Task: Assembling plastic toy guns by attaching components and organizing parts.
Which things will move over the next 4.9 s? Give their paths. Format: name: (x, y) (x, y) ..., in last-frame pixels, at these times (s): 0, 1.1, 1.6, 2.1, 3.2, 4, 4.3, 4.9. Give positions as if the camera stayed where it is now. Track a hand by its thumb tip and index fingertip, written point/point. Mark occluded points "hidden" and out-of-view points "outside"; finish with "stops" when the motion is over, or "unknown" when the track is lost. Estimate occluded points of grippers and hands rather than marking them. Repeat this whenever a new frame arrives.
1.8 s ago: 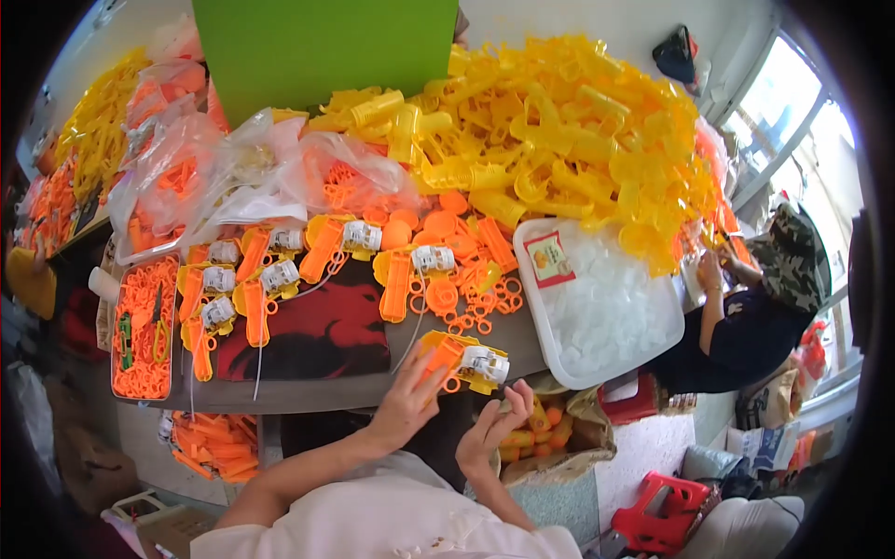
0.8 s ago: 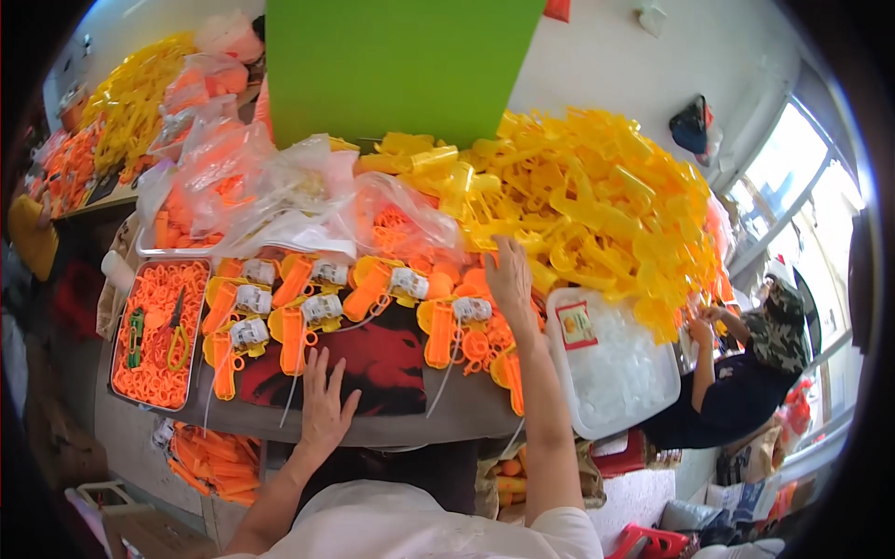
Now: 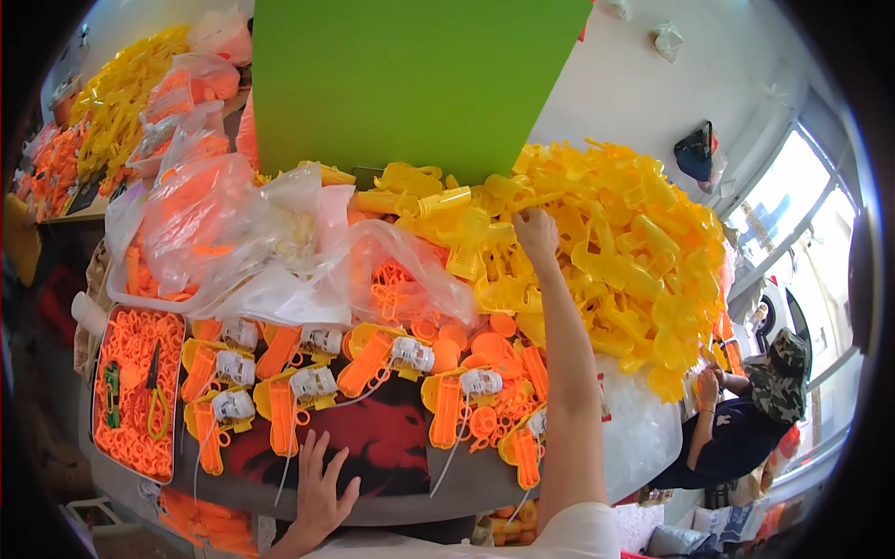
yellow toy gun shell: (526, 207) (572, 267) (372, 412) (369, 409) (370, 409) (364, 425) stops
white pump mechanism with wired orange handle: hidden hidden hidden (160, 470) (214, 494) (275, 523) (264, 493) (305, 483)
left hand: (356, 484)/(345, 454) (344, 469)/(339, 449) (242, 528)/(238, 525) (171, 483)/(154, 471) (218, 507)/(214, 490) (278, 535)/(273, 511) (247, 493)/(269, 486) (284, 478)/(306, 474)
right hand: (513, 216)/(520, 218) (567, 283)/(571, 288) (407, 431)/(410, 416) (396, 438)/(396, 427) (396, 437)/(395, 430) (364, 468)/(357, 463) (318, 515)/(309, 504) (334, 500)/(328, 498)

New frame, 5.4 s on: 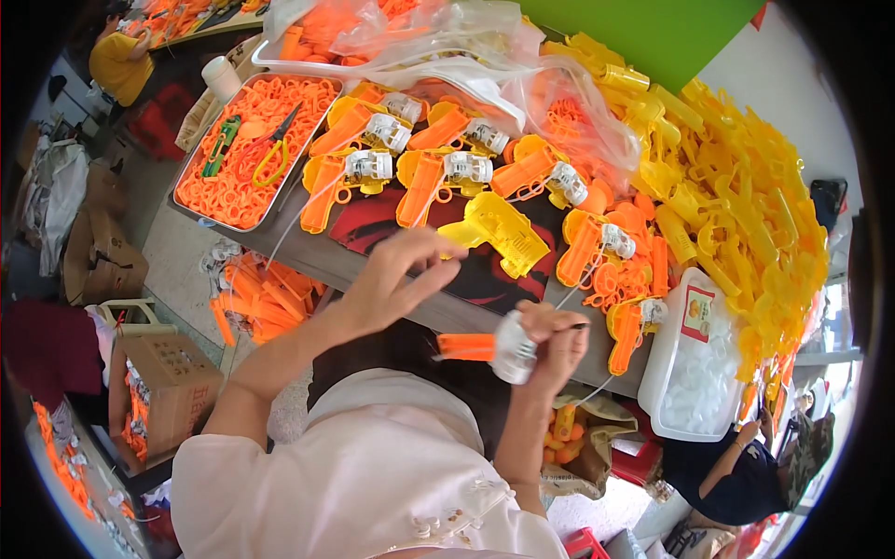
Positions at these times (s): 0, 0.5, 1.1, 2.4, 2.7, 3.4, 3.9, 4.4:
yellow toy gun shell: (499, 231) (500, 237) (503, 238) (509, 249) (509, 248) (509, 248) (504, 242) (496, 236)
white pump mechanism with wired orange handle: (513, 348) (530, 308) (502, 308) (475, 297) (477, 298) (479, 287) (532, 269) (516, 262)
left hand: (455, 275)/(459, 258) (485, 224)/(497, 195) (479, 233)/(492, 213) (497, 257)/(489, 250) (495, 255)/(487, 252) (474, 255)/(471, 219) (474, 264)/(475, 222) (480, 258)/(486, 224)
right hand: (563, 327)/(552, 325) (518, 263)/(514, 261) (509, 270)/(516, 270) (545, 349)/(569, 322) (569, 334)/(586, 319) (463, 311)/(493, 290) (542, 257)/(547, 245) (514, 246)/(513, 232)

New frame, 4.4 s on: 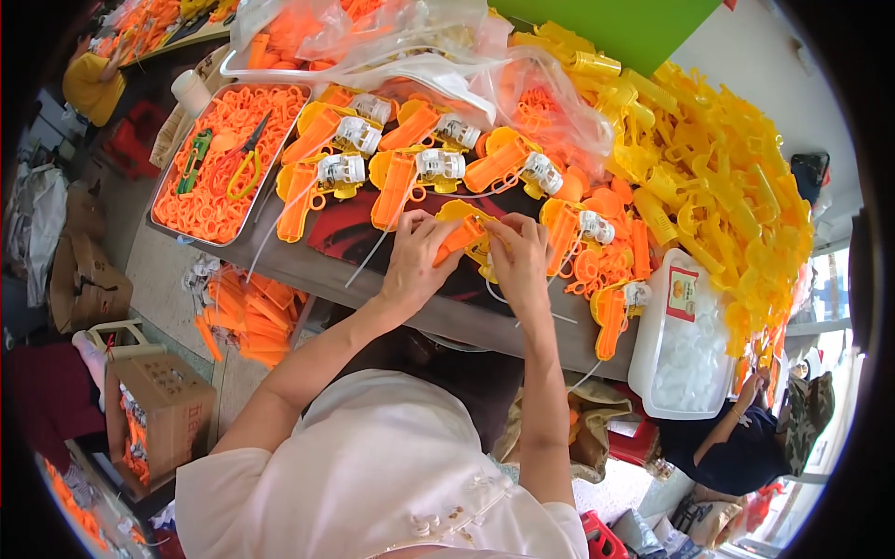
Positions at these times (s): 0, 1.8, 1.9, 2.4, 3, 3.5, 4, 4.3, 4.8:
yellow toy gun shell: (473, 231) (486, 240) (496, 247) (491, 241) (492, 264) (498, 248) (495, 245) (478, 247) (480, 247)
white pump mechanism with wired orange handle: (495, 254) (514, 264) (509, 263) (514, 256) (520, 249) (488, 220) (487, 221) (496, 235) (500, 234)
left hand: (458, 254)/(461, 219) (463, 245)/(466, 232) (477, 248)/(481, 235) (476, 254)/(480, 243) (499, 249)/(534, 223) (485, 238)/(497, 206) (480, 233)/(499, 206) (483, 240)/(507, 216) (483, 240)/(507, 214)
right hand: (492, 239)/(490, 225) (513, 264)/(514, 235) (521, 281)/(522, 244) (518, 266)/(525, 251) (509, 251)/(533, 231) (484, 304)/(491, 300) (484, 246)/(493, 245) (479, 246)/(490, 240) (484, 249)/(492, 236)

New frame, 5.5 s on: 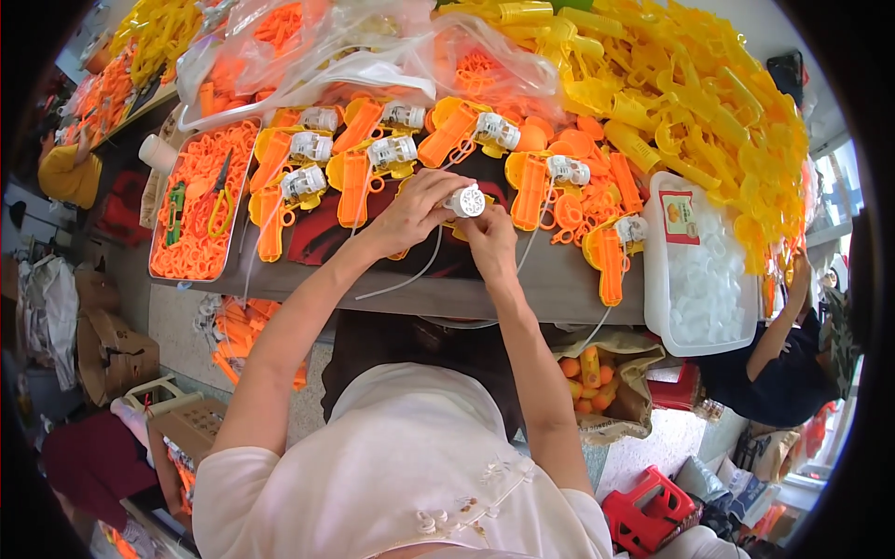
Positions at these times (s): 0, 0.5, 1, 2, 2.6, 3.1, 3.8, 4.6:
yellow toy gun shell: (460, 229) (461, 228) (467, 226) (461, 212) (467, 221) (452, 218) (450, 214) (439, 207)
left hand: (455, 214)/(471, 183) (453, 214)/(473, 183) (453, 215)/(473, 182) (458, 204)/(482, 179) (462, 212)/(484, 184) (451, 208)/(487, 176) (449, 202)/(475, 176) (442, 199)/(461, 172)
right hand: (458, 217)/(464, 209) (457, 216)/(462, 205) (468, 232)/(502, 193) (465, 229)/(499, 172) (463, 235)/(497, 179) (454, 234)/(485, 180) (455, 227)/(484, 175) (446, 219)/(478, 167)

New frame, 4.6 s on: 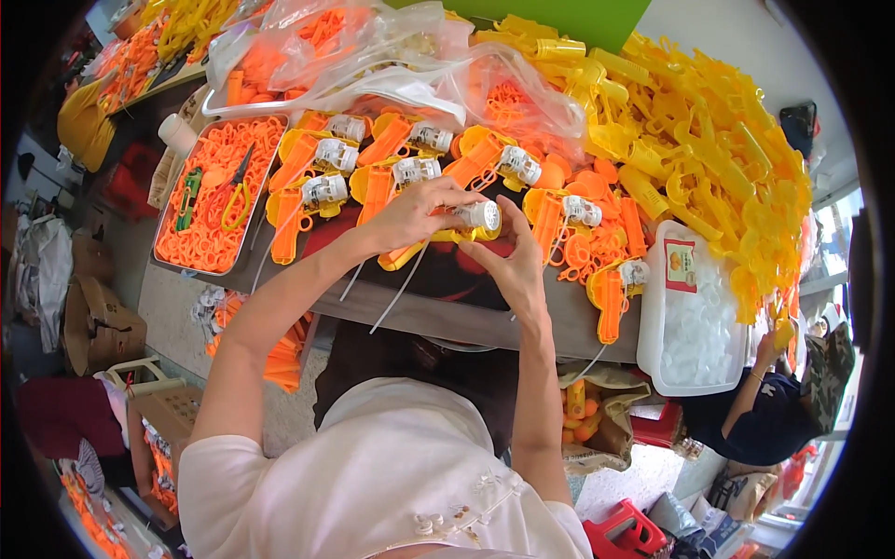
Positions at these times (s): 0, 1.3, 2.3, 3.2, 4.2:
white pump mechanism with wired orange handle: (480, 215) (475, 239) (489, 232) stops
orange trigger ring: hidden hidden (489, 273) (479, 284) (461, 252)
left hand: (459, 226)/(481, 202) (450, 269)/(467, 250) (450, 263)/(446, 238) (459, 242)/(455, 227) (471, 239)/(460, 226)
right hand: (461, 246)/(497, 199) (476, 255)/(487, 238) (492, 280)/(502, 283) (491, 308)/(487, 283) (464, 285)/(464, 257)

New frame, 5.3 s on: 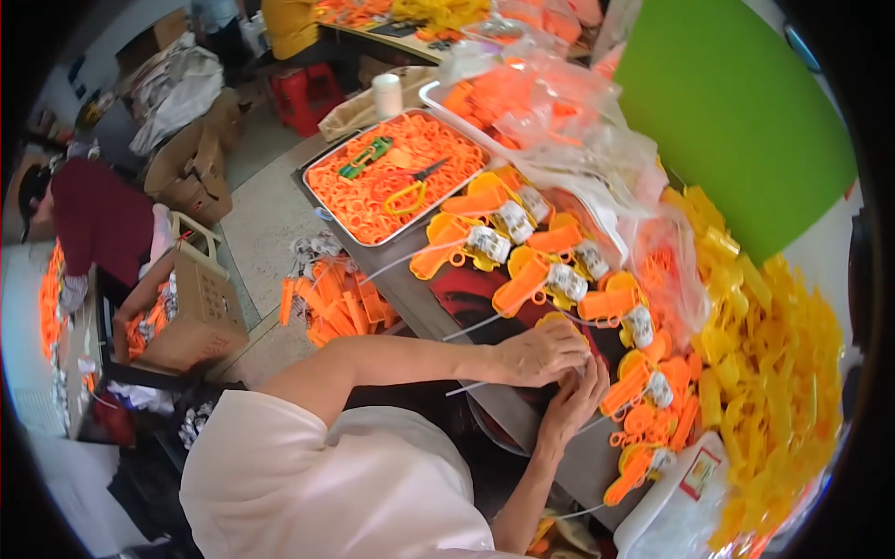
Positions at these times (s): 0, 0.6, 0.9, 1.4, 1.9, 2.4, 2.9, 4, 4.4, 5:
yellow and orange toy gun assembly: (638, 465) (638, 465) (638, 465) (638, 465) (638, 465) (643, 453) (647, 441) stops
scissors with yellow and red handles: (407, 190) (407, 190) (408, 187) (390, 170) (554, 470) (541, 540) (544, 539) (538, 506) (541, 505) (553, 488)
left hand: (568, 375)/(582, 363) (395, 200)/(384, 178) (397, 197)/(393, 179) (378, 177)/(383, 165) (520, 463)/(551, 453) (613, 450)/(633, 446) (586, 478)/(595, 477) (575, 470)/(577, 466) (575, 472)/(576, 466) (583, 420)/(583, 409)
right hand: (577, 376)/(592, 358) (577, 378)/(595, 365) (576, 379)/(594, 364) (575, 384)/(598, 371) (533, 457)/(546, 454) (543, 535)/(538, 527) (551, 532)/(528, 526) (542, 492)/(513, 488) (549, 494)/(514, 493) (566, 477)/(525, 477)

